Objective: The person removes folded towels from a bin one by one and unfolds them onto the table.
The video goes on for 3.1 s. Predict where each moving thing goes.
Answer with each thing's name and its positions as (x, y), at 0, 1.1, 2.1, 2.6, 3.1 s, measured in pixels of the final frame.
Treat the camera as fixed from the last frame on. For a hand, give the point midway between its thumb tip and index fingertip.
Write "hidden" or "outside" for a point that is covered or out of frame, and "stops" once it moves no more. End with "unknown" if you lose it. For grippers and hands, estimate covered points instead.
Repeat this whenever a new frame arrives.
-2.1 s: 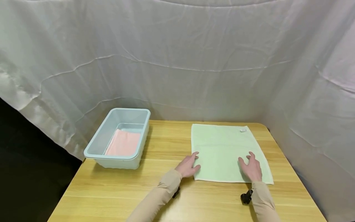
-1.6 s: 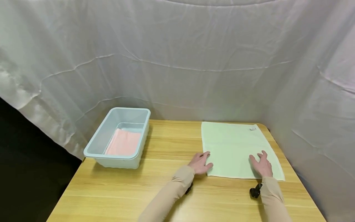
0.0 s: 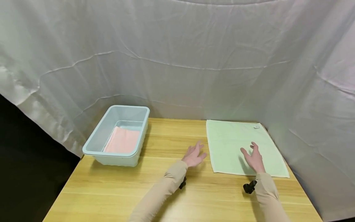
light blue plastic bin: (118, 135) (118, 135) (126, 137) (141, 138) (160, 143)
pink towel: (122, 141) (122, 141) (131, 142) (143, 143) (161, 149)
left hand: (204, 146) (127, 124) (106, 136) (121, 139) (140, 143)
right hand: (249, 144) (235, 141) (226, 140) (208, 136) (189, 135)

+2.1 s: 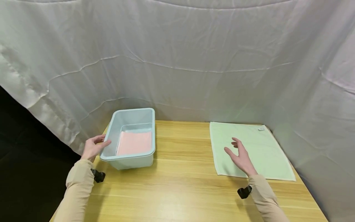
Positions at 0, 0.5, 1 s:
light blue plastic bin: (130, 139) (145, 140) (164, 145)
pink towel: (135, 144) (147, 145) (164, 151)
left hand: (110, 138) (125, 141) (143, 145)
right hand: (230, 142) (211, 138) (192, 137)

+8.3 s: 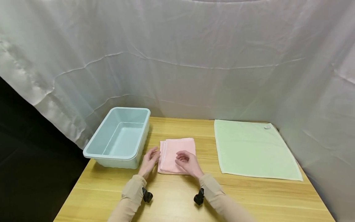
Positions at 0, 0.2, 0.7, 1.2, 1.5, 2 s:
left hand: (160, 151) (159, 151) (158, 152) (158, 152) (158, 152) (167, 150)
right hand: (178, 158) (172, 161) (168, 165) (168, 165) (172, 162) (189, 150)

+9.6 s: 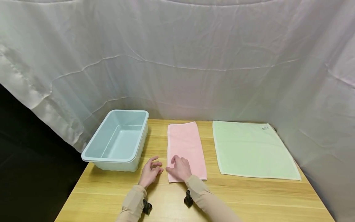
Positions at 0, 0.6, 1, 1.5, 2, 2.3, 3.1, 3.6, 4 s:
pink towel: (186, 151) (186, 150) (186, 150) (186, 150) (186, 151) (186, 150) (185, 150) (179, 153) (178, 153)
left hand: (160, 162) (161, 161) (162, 160) (162, 160) (162, 161) (163, 160) (170, 152) (161, 150) (152, 149)
right hand: (170, 166) (174, 162) (175, 160) (177, 158) (177, 160) (180, 157) (185, 154) (191, 152) (204, 150)

